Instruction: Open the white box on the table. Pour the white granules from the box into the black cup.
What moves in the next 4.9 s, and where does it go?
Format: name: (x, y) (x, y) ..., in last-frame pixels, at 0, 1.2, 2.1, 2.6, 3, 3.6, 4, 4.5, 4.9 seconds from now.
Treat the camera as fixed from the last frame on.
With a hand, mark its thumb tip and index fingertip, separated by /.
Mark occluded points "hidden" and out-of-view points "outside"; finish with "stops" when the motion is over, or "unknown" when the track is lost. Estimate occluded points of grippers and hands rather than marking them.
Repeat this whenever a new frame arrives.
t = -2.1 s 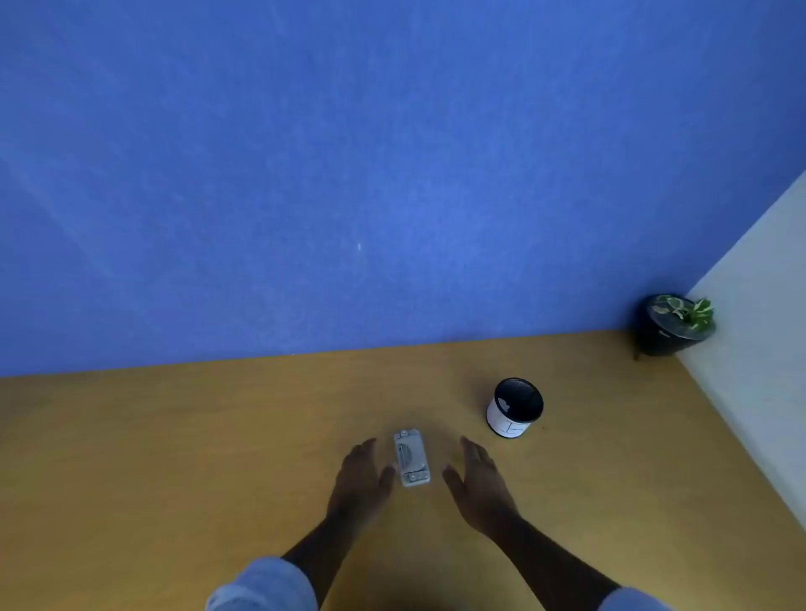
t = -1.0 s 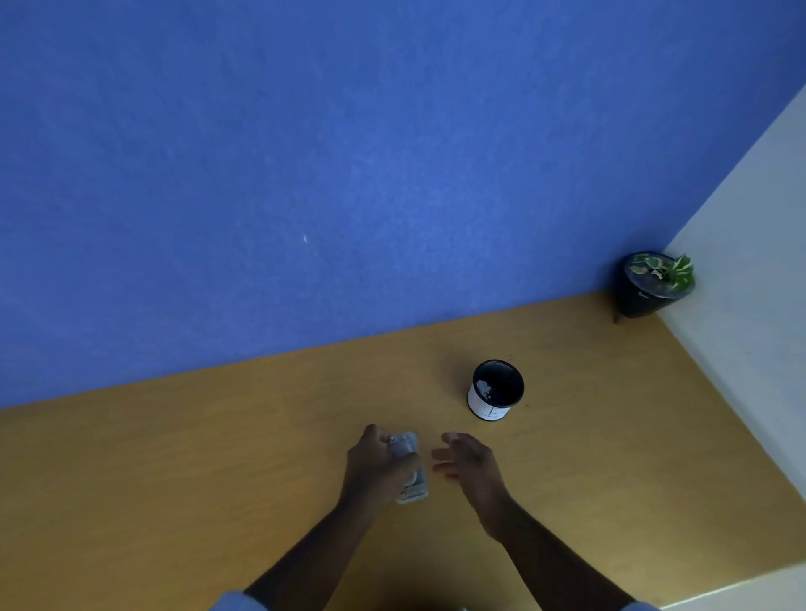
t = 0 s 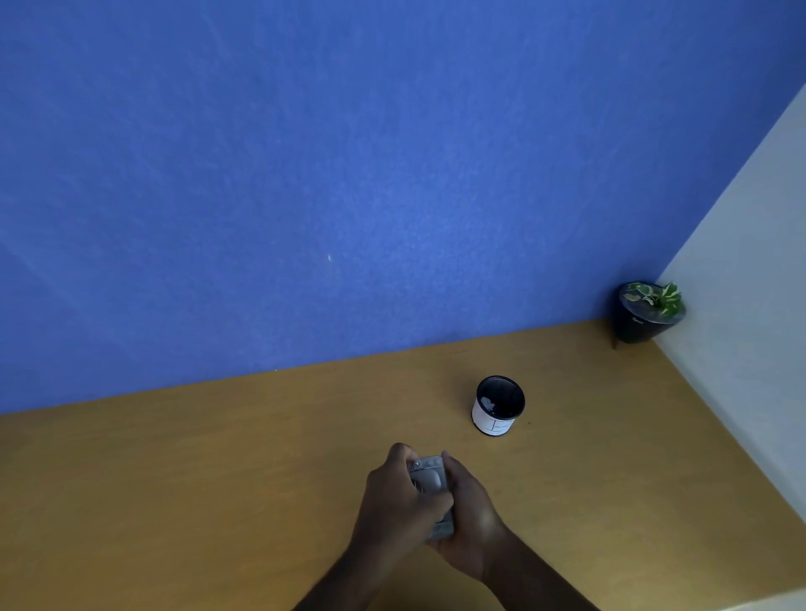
white-grey box top (hole punch body): (432, 494) (383, 476) (371, 485) hidden hidden hidden hidden hidden (390, 485)
translucent white plastic tray: hidden (454, 484) (460, 481) (474, 462) (493, 416) (503, 376) (503, 383) stops
left hand: (443, 496)/(427, 475) (362, 481)/(380, 458) (365, 464)/(364, 460) (408, 426)/(415, 423) (472, 418)/(477, 425) (489, 372)/(488, 371) (481, 382)/(487, 379) (493, 370)/(492, 381) (493, 372)/(493, 379)
right hand: (443, 457)/(402, 473) (461, 442)/(424, 460) (470, 443)/(431, 458) (485, 427)/(453, 438) (503, 384)/(478, 402) (523, 380)/(510, 380) (522, 384)/(514, 386) (525, 389)/(517, 383) (522, 407)/(513, 383)

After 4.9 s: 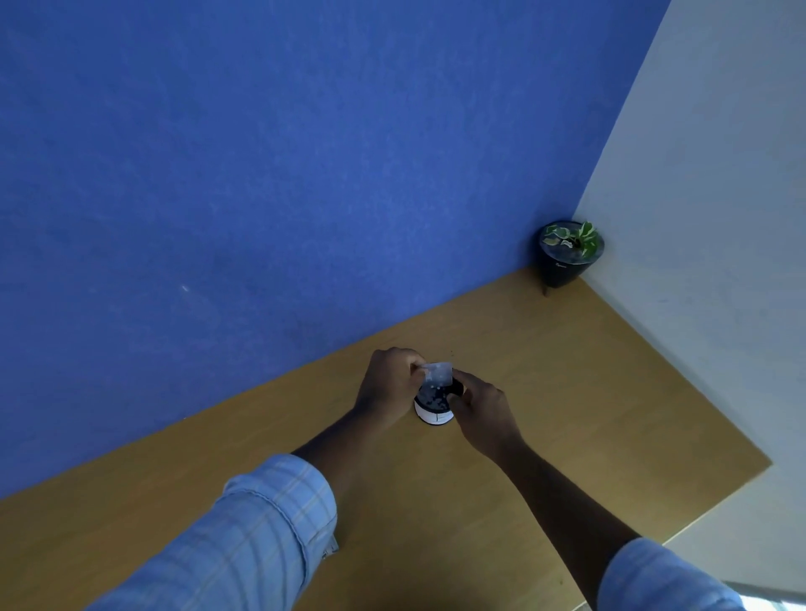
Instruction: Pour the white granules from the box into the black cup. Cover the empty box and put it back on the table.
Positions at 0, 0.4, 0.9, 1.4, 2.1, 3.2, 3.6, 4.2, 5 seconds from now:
white-grey box top (hole punch body): (331, 544) (331, 544) (331, 544) (331, 544) (331, 544) (309, 530) (310, 530) (317, 518) (360, 511)
translucent white plastic tray: (436, 382) (438, 385) (437, 386) (429, 369) (403, 406) (379, 508) (384, 509) (380, 500) hidden
left hand: (422, 367)/(424, 374) (422, 373)/(426, 379) (422, 375)/(424, 385) (407, 365)/(415, 361) (374, 401)/(382, 395) (325, 584)/(294, 494) (330, 564)/(302, 492) (336, 553)/(306, 479) (371, 551)/(346, 474)
right hand: (459, 397)/(446, 372) (451, 407)/(467, 364) (442, 408)/(461, 367) (455, 408)/(465, 366) (434, 393)/(413, 408) (386, 456)/(353, 488) (391, 458)/(354, 488) (384, 460)/(351, 484) (367, 467)/(333, 488)

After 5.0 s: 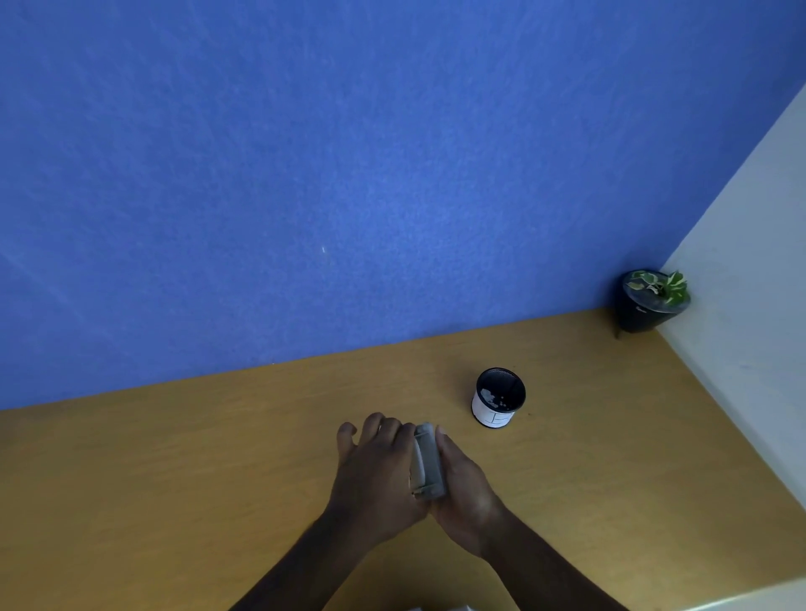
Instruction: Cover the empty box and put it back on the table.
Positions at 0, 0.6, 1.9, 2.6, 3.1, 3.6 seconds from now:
white-grey box top (hole punch body): (426, 462) (417, 466) (392, 468) (403, 436) (413, 439) (412, 441)
left hand: (431, 496)/(416, 432) (388, 450)/(404, 444) (391, 466)/(387, 452) (368, 463)/(353, 426) (362, 493)/(350, 431) (363, 490)/(351, 429)
right hand: (437, 429)/(402, 441) (428, 439)/(394, 444) (418, 455)/(413, 461) (416, 439)/(413, 436) (423, 443)/(422, 438) (427, 432)/(429, 433)

